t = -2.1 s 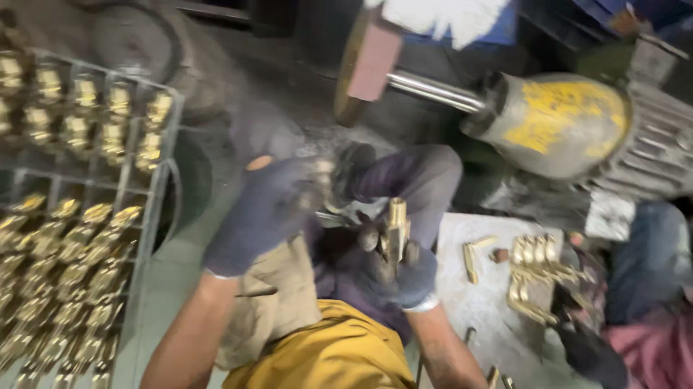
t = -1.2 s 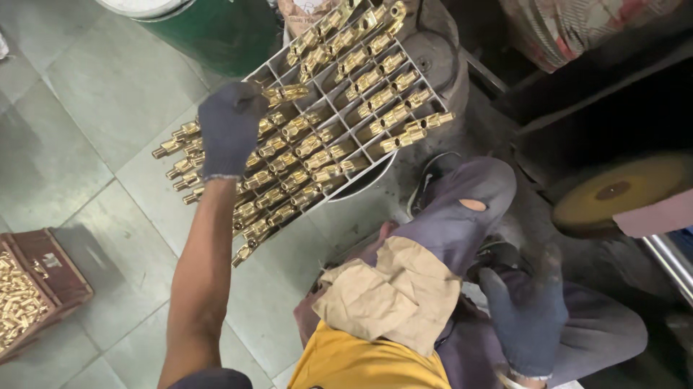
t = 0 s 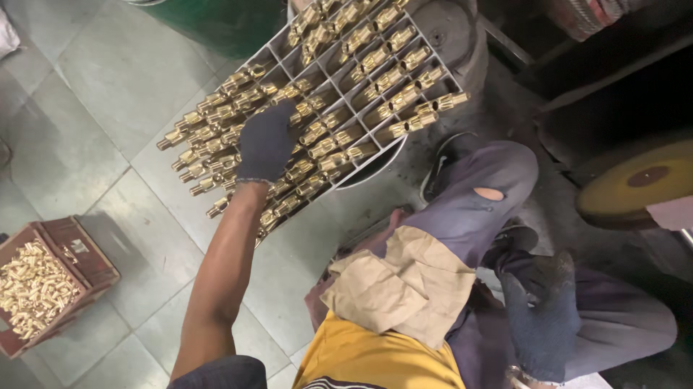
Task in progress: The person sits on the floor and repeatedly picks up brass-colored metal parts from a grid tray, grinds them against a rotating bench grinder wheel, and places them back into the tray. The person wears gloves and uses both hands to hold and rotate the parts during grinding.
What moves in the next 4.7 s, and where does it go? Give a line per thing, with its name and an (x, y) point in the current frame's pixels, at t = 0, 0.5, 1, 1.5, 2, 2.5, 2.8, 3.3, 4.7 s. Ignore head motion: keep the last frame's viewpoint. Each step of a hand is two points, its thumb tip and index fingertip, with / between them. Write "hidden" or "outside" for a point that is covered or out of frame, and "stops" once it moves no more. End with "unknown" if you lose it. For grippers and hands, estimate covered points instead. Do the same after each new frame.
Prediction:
brass lever handle: (304, 108) (388, 153) (565, 290) (597, 250) (589, 255) (608, 306) (610, 322) (525, 299) (313, 99)
left hand: (292, 125)/(292, 112) (360, 166)/(368, 142) (531, 264)/(551, 258) (575, 244)/(562, 244) (573, 229)/(569, 238) (540, 263)/(541, 261) (569, 293)/(591, 269) (527, 267)/(537, 259) (306, 102)/(299, 102)
right hand: (505, 278)/(565, 256) (477, 275)/(528, 245) (571, 310)/(617, 292) (614, 268)/(631, 250) (608, 253)/(589, 261) (611, 321)/(659, 311) (619, 355)/(610, 318) (544, 323)/(516, 290) (517, 244)/(544, 223)

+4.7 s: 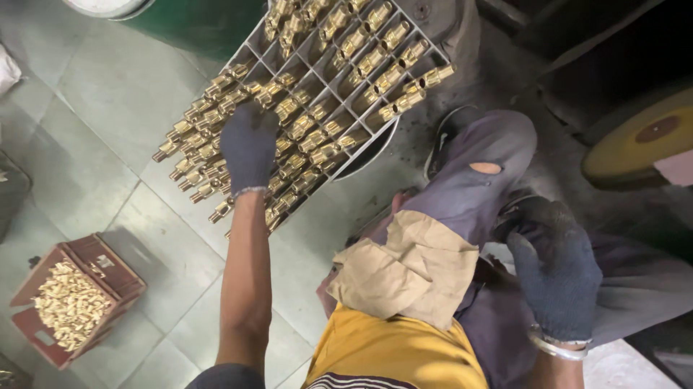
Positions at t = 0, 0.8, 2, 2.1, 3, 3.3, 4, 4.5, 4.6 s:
brass lever handle: (286, 107) (291, 92) stops
brass lever handle: (304, 122) (301, 106) (480, 267) (493, 280) (544, 287) (567, 247) (577, 211) (569, 215) (573, 218)
left hand: (273, 115)/(267, 115) (292, 114)/(295, 104) (481, 253)/(506, 243) (501, 259)/(525, 258) (563, 271)/(574, 265) (577, 236)/(583, 233) (590, 195)/(574, 205) (583, 195)/(569, 204) (582, 196)/(567, 204)
right hand: (515, 240)/(543, 215) (518, 243)/(553, 219) (494, 301)/(511, 262) (505, 320)/(506, 280) (555, 314)/(610, 286) (596, 271)/(632, 251) (611, 226)/(610, 209) (607, 216)/(589, 222) (609, 214)/(586, 224)

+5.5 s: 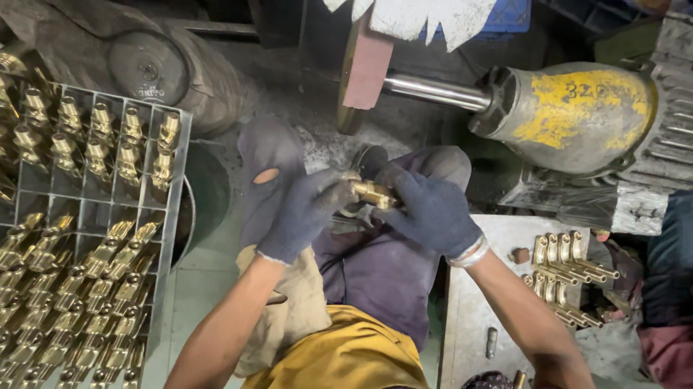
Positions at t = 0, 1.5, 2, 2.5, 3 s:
brass lever handle: (372, 193) (360, 153) (274, 247) (32, 279) (58, 272)
left hand: (349, 191)/(357, 179) (335, 154)/(344, 158) (250, 252)/(241, 234) (10, 322)/(12, 312) (44, 287)/(51, 285)
right hand: (380, 213)/(387, 179) (370, 162)/(370, 166) (284, 259)/(271, 219) (292, 235)/(285, 179) (300, 221)/(300, 173)

